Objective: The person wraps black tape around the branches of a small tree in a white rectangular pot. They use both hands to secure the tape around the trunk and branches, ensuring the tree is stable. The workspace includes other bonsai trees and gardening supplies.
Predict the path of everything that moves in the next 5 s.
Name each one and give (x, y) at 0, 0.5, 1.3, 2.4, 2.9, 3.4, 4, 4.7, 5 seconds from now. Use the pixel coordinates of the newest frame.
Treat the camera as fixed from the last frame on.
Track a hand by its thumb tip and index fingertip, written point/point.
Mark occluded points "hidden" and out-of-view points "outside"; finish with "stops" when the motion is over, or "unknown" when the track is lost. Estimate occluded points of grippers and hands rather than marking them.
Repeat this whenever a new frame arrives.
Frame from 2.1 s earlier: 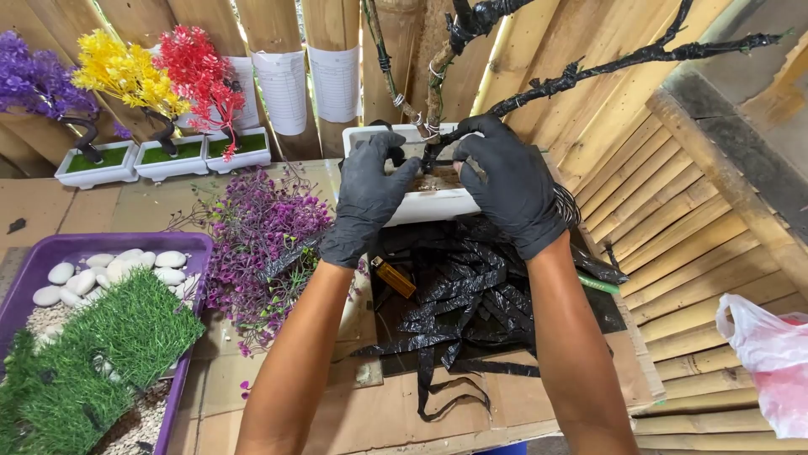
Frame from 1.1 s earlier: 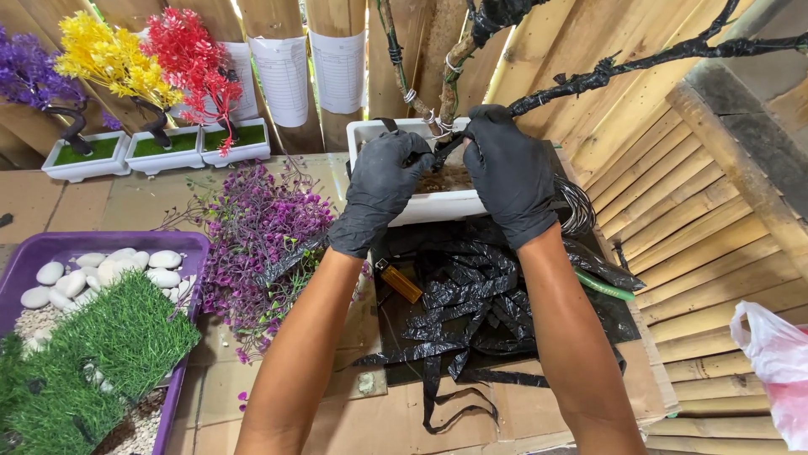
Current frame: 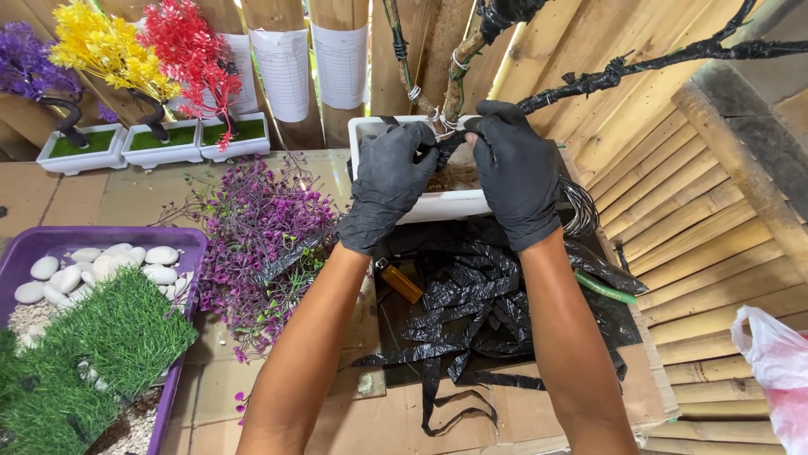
long black plastic tape strip: (390, 121) (389, 121) (430, 133) (324, 311) (323, 310) (318, 334) (328, 288) (322, 345) (327, 314)
left hand: (438, 150)/(434, 144) (427, 148)/(428, 138) (420, 128)/(422, 129) (444, 86)/(445, 87) (465, 69)/(463, 69) (460, 89)/(468, 54) (391, 112)/(346, 90) (429, 146)/(428, 138) (440, 149)/(435, 137)
right hand: (466, 132)/(467, 123) (470, 124)/(471, 122) (457, 116)/(472, 123) (448, 128)/(468, 119) (464, 127)/(475, 95) (466, 129)/(463, 89) (464, 126)/(466, 126) (452, 121)/(469, 122) (454, 120)/(469, 114)

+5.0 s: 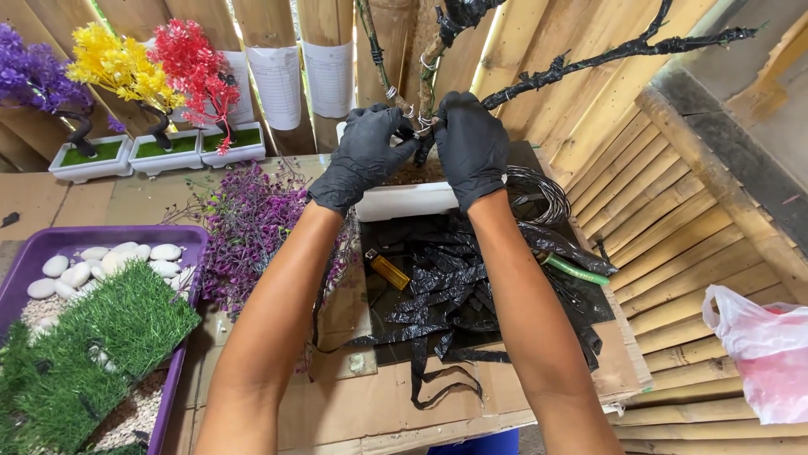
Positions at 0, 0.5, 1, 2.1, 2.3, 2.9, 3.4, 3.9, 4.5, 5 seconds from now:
long black plastic tape strip: (321, 297) (318, 311) (319, 301) (339, 199) (338, 201) (340, 199) (324, 192) (261, 148) (227, 153) (256, 151)
left hand: (418, 143)/(413, 133) (413, 140)/(410, 133) (408, 147)/(408, 141) (372, 159)/(371, 145) (377, 139)/(378, 142) (362, 174)/(364, 163) (314, 175)/(309, 164) (126, 159)/(106, 157) (397, 183)/(388, 140) (408, 140)/(405, 141)

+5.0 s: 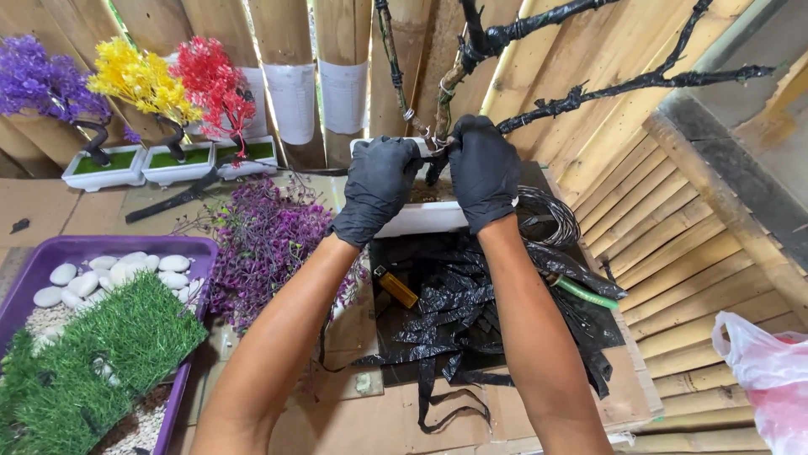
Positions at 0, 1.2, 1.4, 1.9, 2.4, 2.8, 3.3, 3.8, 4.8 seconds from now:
long black plastic tape strip: (271, 169) (287, 160) (288, 161) (289, 161) (329, 306) (303, 190) (296, 189) (302, 187) (305, 188)
left hand: (422, 162)/(420, 163) (418, 125)/(417, 106) (410, 115)/(425, 113) (432, 109)/(435, 109) (440, 101)/(431, 105) (449, 103)/(448, 96) (444, 116)/(462, 90) (434, 108)/(456, 76) (434, 146)/(426, 139)
right hand: (448, 135)/(457, 142) (452, 136)/(461, 134) (468, 147)/(462, 135) (461, 151)/(458, 121) (467, 147)/(452, 109) (457, 142)/(439, 120) (465, 148)/(447, 118) (471, 147)/(453, 126) (457, 133)/(467, 136)

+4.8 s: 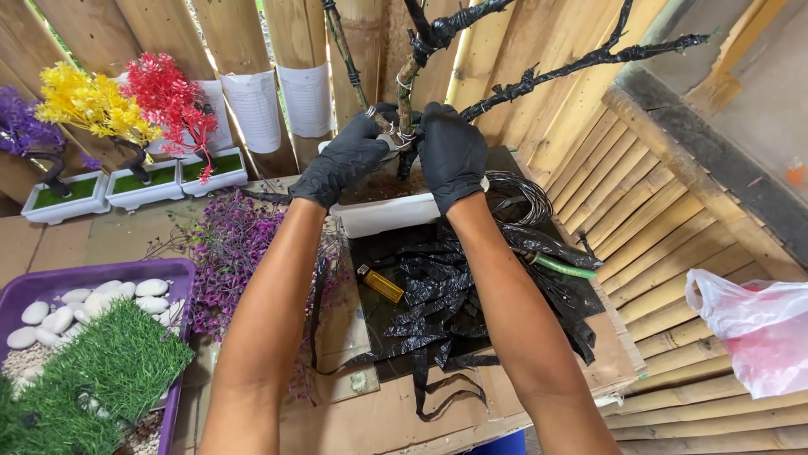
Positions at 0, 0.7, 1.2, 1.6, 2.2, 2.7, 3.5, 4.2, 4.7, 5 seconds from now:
left hand: (398, 142)/(389, 135) (402, 132)/(400, 111) (400, 131)/(402, 126) (397, 128)/(390, 117) (406, 132)/(382, 131) (407, 124)/(400, 122) (407, 129)/(407, 123) (403, 129)/(404, 117) (394, 133)/(394, 125) (394, 135)/(393, 124)

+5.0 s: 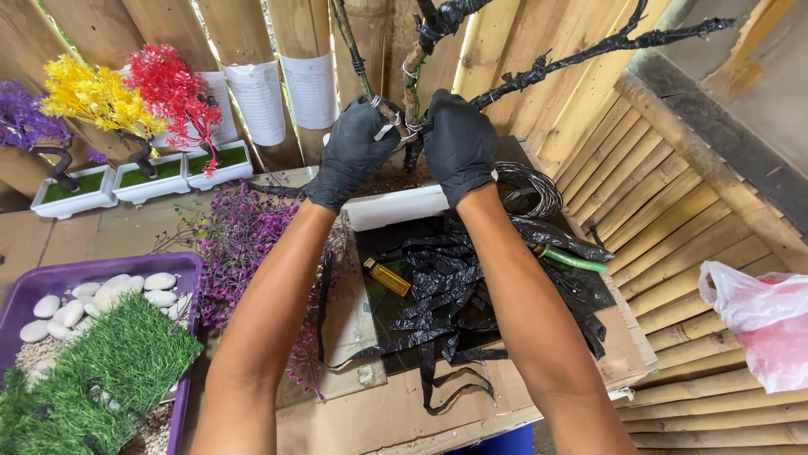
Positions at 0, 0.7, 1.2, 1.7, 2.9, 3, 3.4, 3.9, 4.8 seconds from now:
long black plastic tape strip: (283, 191) (281, 193) (276, 190) (404, 143) (369, 259) (362, 260) (385, 253) (381, 247) (386, 282)
left hand: (399, 127)/(398, 116) (406, 124)/(403, 108) (393, 131)/(393, 124) (396, 130)/(397, 125) (413, 154)/(403, 147) (421, 156)/(406, 139) (402, 143)/(400, 137) stops
right hand: (418, 121)/(434, 119) (420, 120)/(434, 115) (417, 141)/(430, 140) (404, 175)/(430, 176) outside/(374, 454) (423, 338)/(425, 333) (414, 162)/(412, 152) (405, 162)/(402, 154) (412, 187)/(412, 183)

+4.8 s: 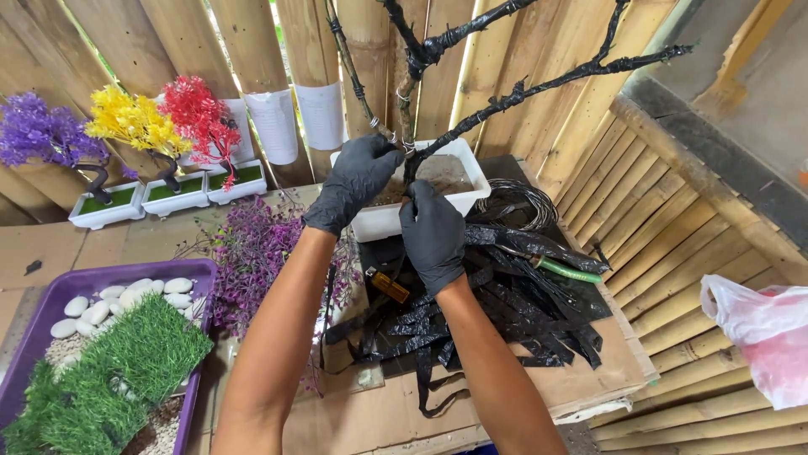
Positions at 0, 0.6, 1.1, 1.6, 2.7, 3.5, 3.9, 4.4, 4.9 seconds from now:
long black plastic tape strip: (385, 284) (414, 289) (394, 298) (390, 195) (387, 216) (380, 211) (378, 195) (380, 205) (388, 209)
left hand: (402, 154)/(400, 153) (400, 151)/(399, 153) (399, 153)/(398, 153) (417, 160)/(403, 155) (394, 157)/(396, 151) (395, 135)/(392, 130) (404, 109)/(403, 99) (418, 130)/(418, 114) (411, 132)/(425, 89)
right hand: (410, 196)/(409, 193) (418, 177)/(420, 173) (418, 179)/(415, 169) (375, 205)/(383, 191) (427, 146)/(426, 145) (414, 152)/(416, 144) (415, 153)/(416, 146) (430, 149)/(426, 132) (425, 113)/(440, 117)

